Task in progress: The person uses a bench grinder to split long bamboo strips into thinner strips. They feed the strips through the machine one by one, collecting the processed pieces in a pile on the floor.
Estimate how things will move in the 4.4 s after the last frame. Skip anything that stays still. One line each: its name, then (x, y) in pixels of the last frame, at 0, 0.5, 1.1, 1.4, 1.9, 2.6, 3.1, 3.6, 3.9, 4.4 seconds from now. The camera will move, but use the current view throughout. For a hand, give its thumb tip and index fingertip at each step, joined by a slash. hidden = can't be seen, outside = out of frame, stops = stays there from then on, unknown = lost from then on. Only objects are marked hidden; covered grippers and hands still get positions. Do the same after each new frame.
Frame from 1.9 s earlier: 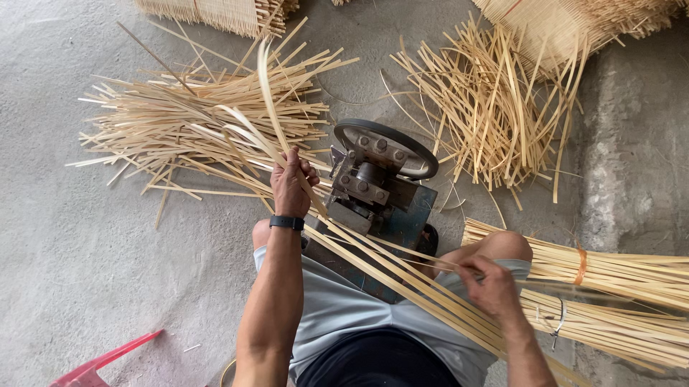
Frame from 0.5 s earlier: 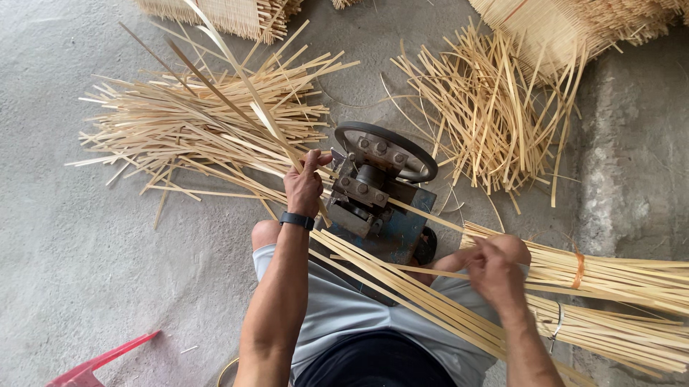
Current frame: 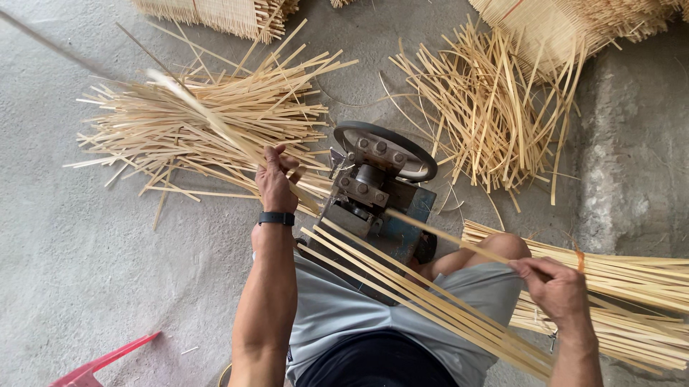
bunch of thin split bamboo strips: (231, 134) (264, 145) (252, 147) (256, 146) (270, 132) (232, 139) (264, 140) (269, 125) (267, 124) (238, 141)
long bamboo strip: (517, 264) (460, 232) hidden hidden hidden hidden hidden hidden hidden hidden
long bamboo strip: hidden hidden (495, 286) (517, 258) (462, 233) hidden hidden hidden hidden hidden
long bamboo strip: hidden hidden hidden hidden hidden (507, 277) (467, 235) hidden hidden hidden
long bamboo strip: hidden hidden hidden hidden hidden hidden hidden hidden (447, 281) (521, 253)
left hand: (266, 149)/(283, 149) (295, 152)/(302, 158) (284, 153)/(288, 155) (293, 155)/(295, 157) (308, 150)/(320, 157) (267, 152)/(283, 150) (307, 153)/(307, 155) (309, 147)/(315, 152) (298, 146)/(310, 149) (269, 147)/(279, 163)
right hand: (513, 267)/(516, 263) (464, 236)/(470, 231) (460, 278)/(461, 276) (511, 260)/(515, 257) (462, 240)/(472, 232) (478, 273)/(478, 270) (462, 239)/(469, 230) (429, 286)/(435, 275) (446, 279)/(446, 278) (514, 257)/(527, 254)

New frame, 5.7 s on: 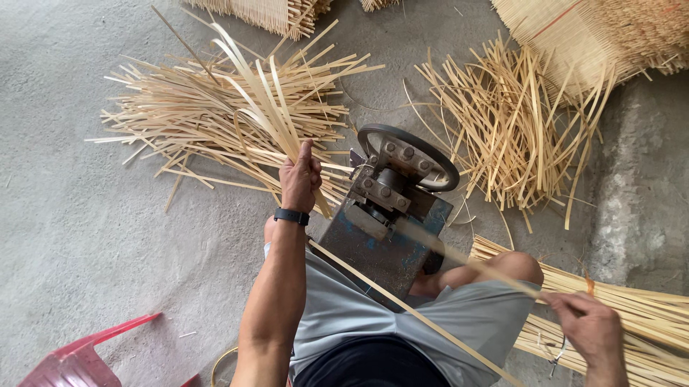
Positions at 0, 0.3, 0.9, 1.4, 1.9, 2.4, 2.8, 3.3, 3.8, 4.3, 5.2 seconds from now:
bunch of thin split bamboo strips: (278, 124) (286, 128) (305, 117) (249, 118) (245, 137) (283, 140) (294, 136) (304, 181) (229, 188) (262, 156) (309, 144)
long bamboo strip: (538, 295) (527, 274) (365, 166) hidden hidden hidden hidden hidden hidden hidden hidden
long bamboo strip: (418, 315) (418, 315) (418, 315) (427, 321) (537, 301) (500, 260) (369, 174) hidden hidden hidden hidden
long pale bamboo strip: hidden hidden hidden hidden hidden hidden hidden (369, 139) (394, 173) (475, 206) (592, 344)
left hand: (305, 144)/(312, 148) (320, 150)/(320, 148) (335, 135)/(338, 141) (274, 130)/(282, 131) (270, 155)/(282, 157) (295, 162)/(309, 165) (306, 159)/(320, 165) (301, 232)/(314, 243) (244, 248)/(267, 256) (280, 214)/(303, 215) (343, 154)/(342, 163)
right hand: (541, 298)/(549, 302) (526, 278)/(535, 276) (458, 290)/(464, 286) (428, 325)/(432, 317) (541, 304)/(543, 301) (499, 262)/(500, 261) (485, 257)/(492, 253) (335, 193)/(331, 190) (513, 139)/(525, 146) (465, 218)/(469, 195) (649, 362)/(666, 372)

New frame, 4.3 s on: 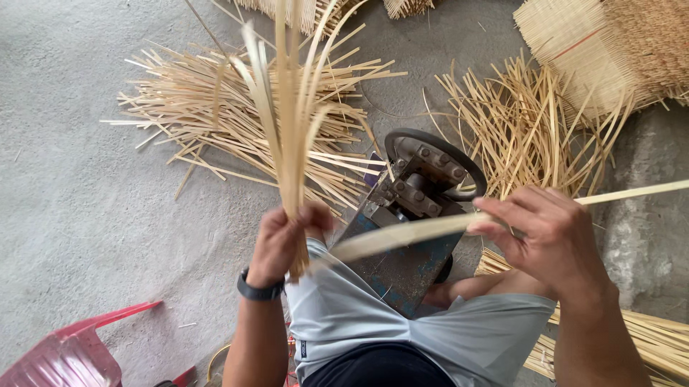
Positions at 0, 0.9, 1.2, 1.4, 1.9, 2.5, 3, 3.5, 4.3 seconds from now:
bunch of thin split bamboo strips: (289, 151) (324, 144) (310, 144) (241, 151) (154, 184) (75, 250) (239, 214) (102, 298) (617, 155)
long pale bamboo strip: (495, 218) (594, 366) (558, 333) (471, 264) hidden hidden hidden hidden hidden
thin pale bamboo strip: hidden hidden hidden hidden hidden hidden (279, 219) (287, 154) (243, 183)
left hand: (302, 210)/(323, 213) (358, 157)/(355, 165) (340, 155)/(334, 154) (281, 149)/(277, 149) (183, 196)/(186, 182) (171, 276)/(167, 255) (297, 264)/(299, 252) (164, 295)/(180, 275) (452, 325)/(436, 260)
right hand: (485, 229)/(490, 207) outside (572, 346)/(583, 345) (537, 307)/(546, 307) (513, 275)/(519, 273) (331, 286)/(325, 260) (289, 245)/(283, 235) (310, 178)/(311, 161) (589, 188)/(571, 196)

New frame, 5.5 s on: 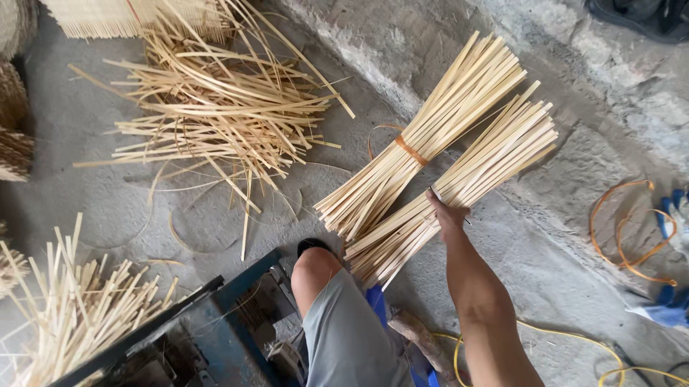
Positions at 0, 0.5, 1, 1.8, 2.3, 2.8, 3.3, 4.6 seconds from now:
bamboo strip bundle with a black-and-white tie: (452, 196) (499, 193) (359, 275) (330, 307) (343, 305) (349, 313) (343, 333) (347, 321)
black-and-white tie: hidden (480, 191) (448, 339) (299, 326) (311, 316) (314, 334) (309, 342) (314, 323)
right hand: (424, 183)/(466, 198) (471, 192)/(495, 181) (423, 348)/(411, 269) (321, 301)/(305, 277) (301, 300)/(301, 281) (299, 292)/(298, 286) (331, 329)/(333, 325) (322, 309)/(320, 308)

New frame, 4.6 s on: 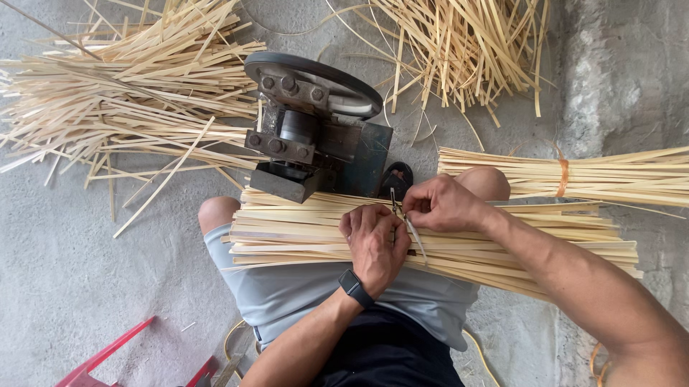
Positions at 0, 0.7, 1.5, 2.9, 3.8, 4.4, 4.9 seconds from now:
bamboo strip bundle with a black-and-white tie: (433, 239) (433, 238) (433, 238) (432, 235) (433, 235) (431, 236) (414, 238)
black-and-white tie: (401, 219) (396, 219) (397, 217) (401, 211) (399, 212) (398, 207) (393, 207)
left hand: (404, 228)/(400, 224) (402, 229)/(399, 227) (403, 228)/(399, 224) (405, 225)/(400, 222) (411, 221)/(399, 209) (399, 211)/(397, 208) (388, 215)/(384, 212)
right hand: (410, 216)/(408, 214) (413, 219)/(419, 217) (413, 218)/(415, 213) (413, 169)/(415, 175) (409, 205)/(401, 197) (405, 189)/(405, 192) (393, 183)/(397, 183)

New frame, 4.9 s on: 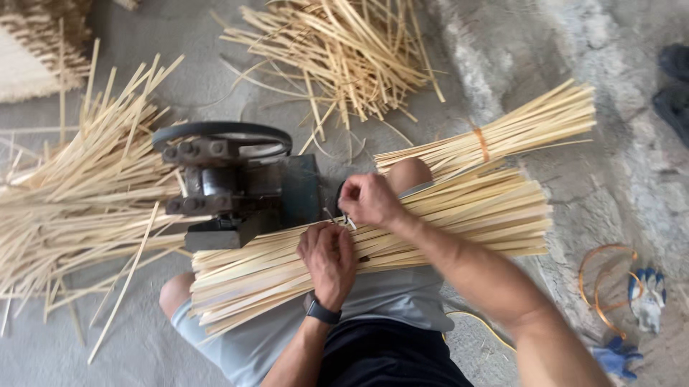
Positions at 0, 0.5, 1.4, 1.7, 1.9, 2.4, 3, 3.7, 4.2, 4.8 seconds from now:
bamboo strip bundle with a black-and-white tie: (377, 245) (375, 242) (381, 241) (381, 243) (380, 244) (397, 268) (396, 254) (385, 255) stops
black-and-white tie: (344, 224) (356, 238) (508, 67) (586, 187) (458, 203) stops
long bamboo strip: hidden hidden hidden hidden hidden hidden hidden (440, 158) (429, 150) (379, 170)
left hand: (346, 233)/(342, 232) (357, 297)/(357, 292) (333, 275)/(306, 231) (308, 256)/(315, 239) (311, 255)/(317, 239) (361, 333)/(349, 335) (338, 280)/(341, 260) (336, 289)/(336, 273) (346, 319)/(349, 324) (172, 238)/(174, 232)
right hand: (341, 202)/(346, 201) (350, 226)/(335, 226) (542, 183)/(551, 177) (587, 212)/(605, 202) (443, 192)/(446, 167) (395, 285)/(376, 244) (374, 217)/(368, 205) (458, 155)/(462, 153) (439, 148)/(448, 146) (385, 173)/(389, 167)

